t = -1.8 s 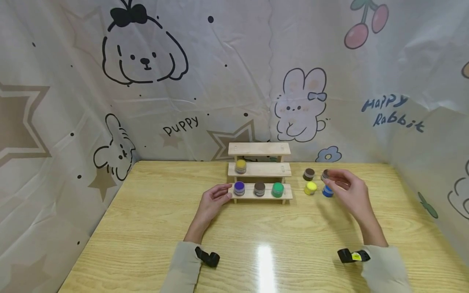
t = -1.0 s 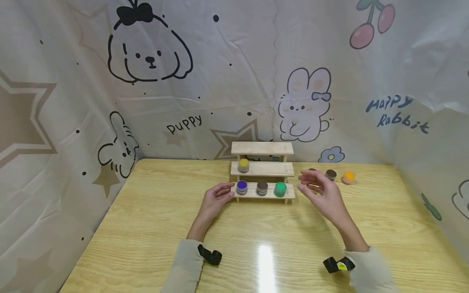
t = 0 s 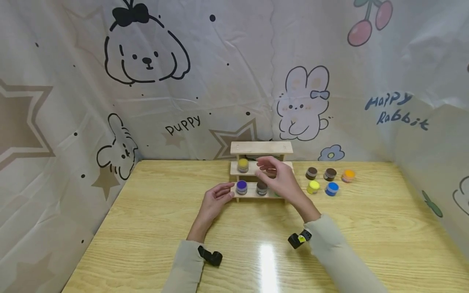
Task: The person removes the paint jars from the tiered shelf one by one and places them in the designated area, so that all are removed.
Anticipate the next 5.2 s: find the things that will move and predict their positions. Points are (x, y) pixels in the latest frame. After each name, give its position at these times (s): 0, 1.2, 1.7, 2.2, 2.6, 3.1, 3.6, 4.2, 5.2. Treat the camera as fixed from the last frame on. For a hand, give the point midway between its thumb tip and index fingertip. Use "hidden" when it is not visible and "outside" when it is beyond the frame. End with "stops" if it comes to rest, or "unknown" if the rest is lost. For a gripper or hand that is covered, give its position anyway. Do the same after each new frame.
mustard yellow paint jar: (243, 165) (242, 165) (249, 163) (265, 166) (289, 168) (310, 170) (331, 170) (353, 179) (351, 189)
right hand: (255, 166) (242, 163) (248, 161) (264, 164) (287, 167) (307, 169) (329, 168) (351, 177) (349, 184)

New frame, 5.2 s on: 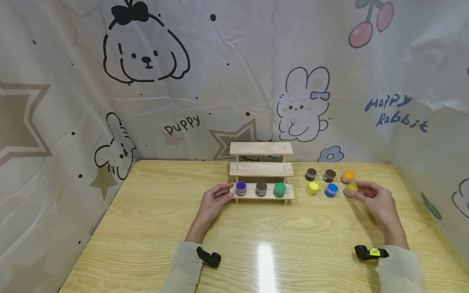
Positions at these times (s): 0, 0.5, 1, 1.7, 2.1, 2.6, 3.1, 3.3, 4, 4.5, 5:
green paint jar: (279, 190) (279, 190) (279, 190) (279, 190) (279, 190) (279, 190) (279, 190) (279, 190) (283, 192) (294, 194) (311, 201)
right hand: (348, 186) (354, 176) (337, 172) (307, 177) (292, 181) (278, 188) (277, 187) (278, 187) (279, 189) (290, 191) (307, 198)

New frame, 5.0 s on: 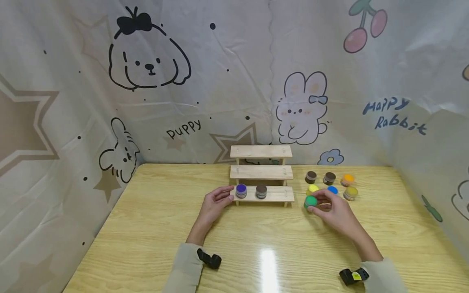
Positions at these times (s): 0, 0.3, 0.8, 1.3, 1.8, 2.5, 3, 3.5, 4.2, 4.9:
right hand: (307, 200) (310, 203) (313, 203) (314, 203) (317, 194) (300, 178) (286, 172) (274, 176) (262, 186) (260, 190)

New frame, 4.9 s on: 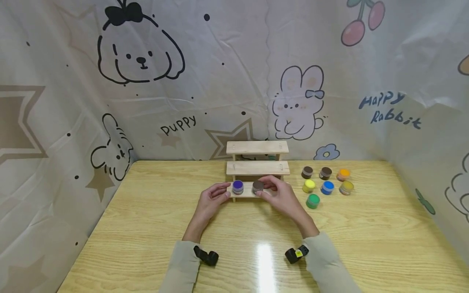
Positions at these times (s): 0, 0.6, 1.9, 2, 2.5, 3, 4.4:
brown paint jar: (257, 187) (264, 188) (322, 189) (322, 189) (329, 198) (331, 202) hidden
right hand: (257, 186) (263, 187) (318, 188) (319, 188) (325, 196) (327, 201) (312, 187)

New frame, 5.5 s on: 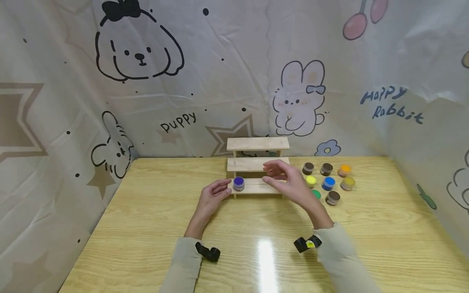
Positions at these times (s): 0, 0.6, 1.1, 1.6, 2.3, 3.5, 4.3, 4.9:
purple paint jar: (238, 183) (238, 183) (238, 184) (238, 184) (252, 184) (290, 183) (318, 182) (346, 185)
right hand: (263, 171) (244, 177) (240, 181) (238, 182) (250, 182) (287, 181) (315, 182) (343, 183)

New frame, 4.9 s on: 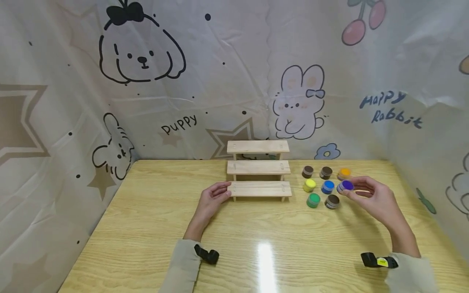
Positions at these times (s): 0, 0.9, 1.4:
purple paint jar: (345, 188) (351, 200) (352, 200)
right hand: (342, 186) (348, 198) (347, 198)

